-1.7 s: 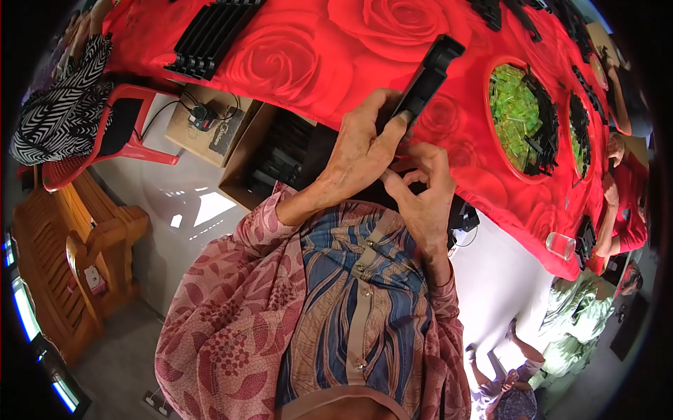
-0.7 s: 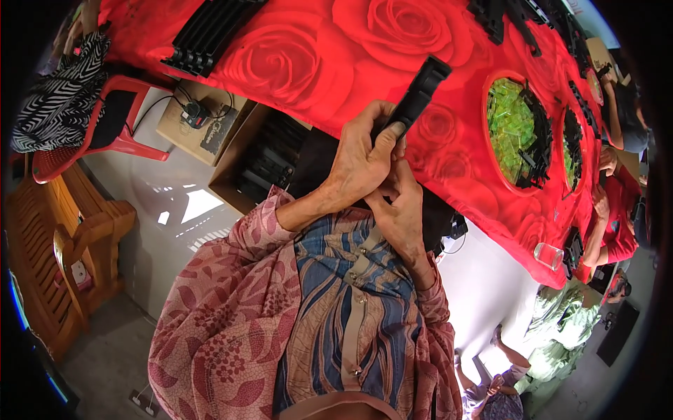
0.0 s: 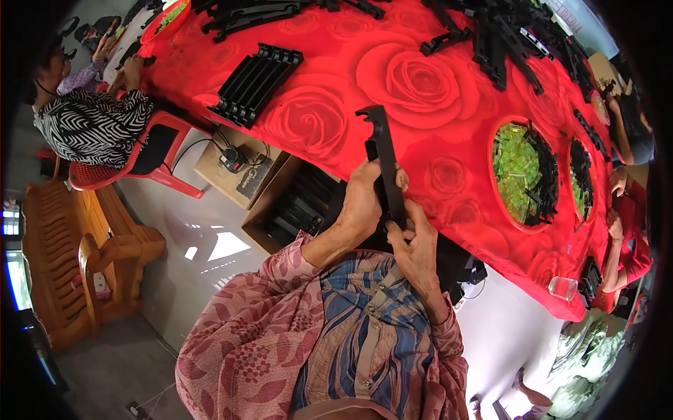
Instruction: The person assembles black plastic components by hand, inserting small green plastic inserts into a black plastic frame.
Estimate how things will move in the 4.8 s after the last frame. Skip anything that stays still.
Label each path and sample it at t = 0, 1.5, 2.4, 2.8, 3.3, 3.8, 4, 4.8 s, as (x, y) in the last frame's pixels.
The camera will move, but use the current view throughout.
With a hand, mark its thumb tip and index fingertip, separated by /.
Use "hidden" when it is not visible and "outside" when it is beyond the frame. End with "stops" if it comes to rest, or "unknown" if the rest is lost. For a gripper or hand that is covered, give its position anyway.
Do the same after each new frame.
black plastic frame: (386, 168) (403, 178) (418, 193) (424, 195) (419, 202) stops
left hand: (383, 162)/(395, 171) (382, 161)/(419, 177) (410, 204)/(414, 207) (405, 207)/(412, 196) (408, 219)/(408, 210) (405, 218)/(405, 212) (407, 215)/(406, 213) (410, 215)/(408, 217)
right hand: (388, 226)/(397, 204) (478, 190)/(471, 182) (469, 175)/(479, 165) (433, 199)/(438, 189) (429, 199)/(432, 188) (427, 204)/(432, 190) (426, 204)/(430, 190) (441, 221)/(447, 206)

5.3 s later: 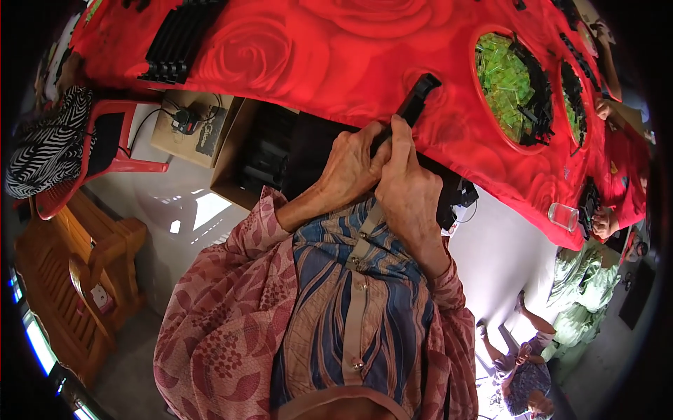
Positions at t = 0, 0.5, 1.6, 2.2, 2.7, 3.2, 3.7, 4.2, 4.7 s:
black plastic frame: (394, 126) (396, 125) (385, 130) (385, 127) (394, 134) (411, 154) (412, 165) (413, 157) (397, 128)
left hand: (389, 144)/(381, 141) (392, 139)/(383, 137) (377, 145)/(371, 140) (376, 134)/(364, 143) (382, 143)/(386, 145) (391, 159)/(398, 167) (399, 168)/(405, 174) (395, 138)/(420, 168) (372, 123)/(394, 136)
right hand: (387, 158)/(400, 119) (389, 162)/(398, 114) (419, 154)/(400, 101) (412, 147)/(399, 96) (454, 117)/(462, 100) (480, 87)/(448, 98) (471, 105)/(452, 116) (486, 75)/(454, 70) (419, 131)/(422, 115)

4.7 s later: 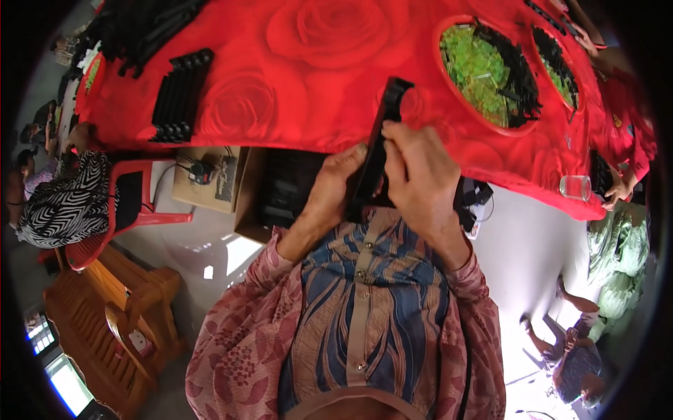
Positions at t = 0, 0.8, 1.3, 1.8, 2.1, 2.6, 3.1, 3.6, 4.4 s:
black plastic frame: (379, 145) (375, 146) (383, 150) (383, 154) (378, 155) (373, 156) (292, 119) (202, 91) (201, 89)
left hand: (358, 146)/(381, 153) (361, 157)/(371, 167) (366, 158)/(374, 164) (365, 160)/(375, 172) (364, 145)/(384, 157) (359, 140)/(377, 151) (307, 126)/(286, 109) (216, 97)/(200, 91) (207, 97)/(195, 92)
right hand: (396, 143)/(391, 129) (384, 152)/(380, 123) (389, 159)/(391, 122) (394, 158)/(392, 127) (420, 142)/(431, 117) (389, 154)/(401, 140) (392, 148)/(396, 144) (391, 153)/(393, 152) (381, 161)/(386, 160)

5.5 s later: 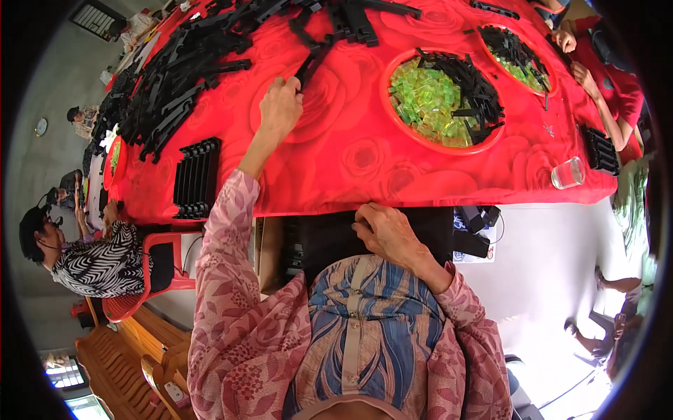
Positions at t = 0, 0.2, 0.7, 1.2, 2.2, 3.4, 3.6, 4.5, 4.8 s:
black plastic frame: (312, 63) (328, 85) (334, 133) (342, 153) (348, 152) (348, 181) (353, 186) (357, 196) (357, 201)
black plastic frame: (305, 33) (320, 51) (319, 90) (323, 104) (315, 104) (298, 133) stops
black plastic frame: hidden (311, 21) (299, 46) (303, 70) (303, 70) (303, 70) (303, 70) hidden hidden
left hand: (299, 96)/(296, 87) (313, 125)/(310, 119) (328, 184)/(322, 178) (341, 201)/(327, 188) (340, 140)/(333, 119) (333, 200)/(346, 191) (335, 207)/(347, 196) (343, 209)/(356, 201) (346, 211)/(357, 206)
right hand: (358, 229)/(362, 222) (359, 232)/(364, 225) (360, 236)/(363, 226) (369, 226)/(372, 218) (338, 205)/(341, 188) (347, 246)/(349, 235) (361, 242)/(365, 229) (438, 120)/(434, 116) (436, 126)/(431, 122)

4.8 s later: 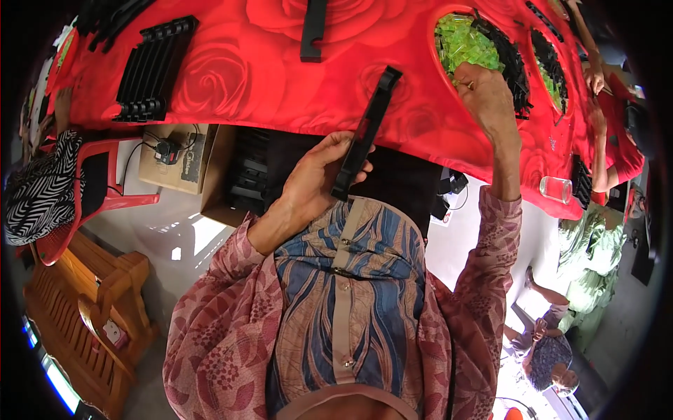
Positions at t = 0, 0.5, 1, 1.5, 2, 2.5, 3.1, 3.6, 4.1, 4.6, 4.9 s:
small green plastic insert: hidden hidden (374, 128) (363, 135) hidden hidden hidden hidden hidden hidden hidden
right hand: (466, 85)/(462, 79) (464, 87)/(463, 83) (385, 120)/(386, 116) (370, 131)/(374, 126) (370, 131)/(374, 126) (372, 132)/(375, 125) (375, 133)/(373, 120) (371, 141)/(373, 118) (385, 164)/(374, 140) (375, 163)/(367, 136) (381, 151)/(368, 130)

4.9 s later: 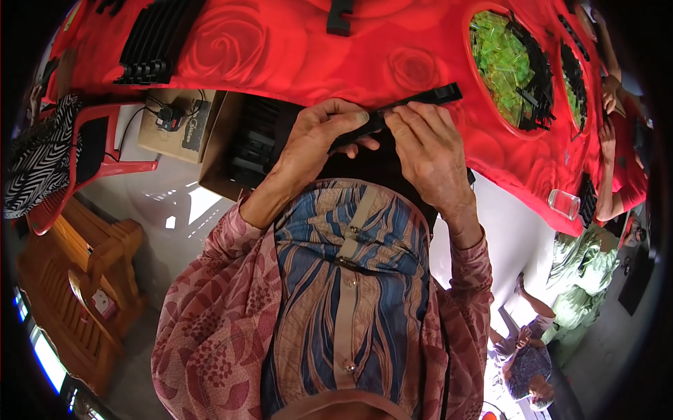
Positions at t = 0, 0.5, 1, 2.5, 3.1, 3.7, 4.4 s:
black plastic frame: (387, 117) (392, 115) (386, 129) (367, 111) (367, 137) (382, 177) (378, 131)
small green plastic insert: hidden (391, 114) (382, 128) (367, 111) (365, 139) (381, 178) (377, 132)
left hand: (360, 114)/(366, 117) (360, 116)/(369, 119) (361, 137)/(366, 132) (369, 140)/(377, 117) (365, 153)/(374, 120) (362, 146)/(393, 156) (353, 133)/(376, 114)
right hand: (402, 138)/(392, 114) (427, 133)/(426, 113) (402, 146)/(397, 128) (376, 165)/(395, 130) (406, 174)/(413, 139) (424, 192)/(422, 163) (528, 103)/(525, 86)

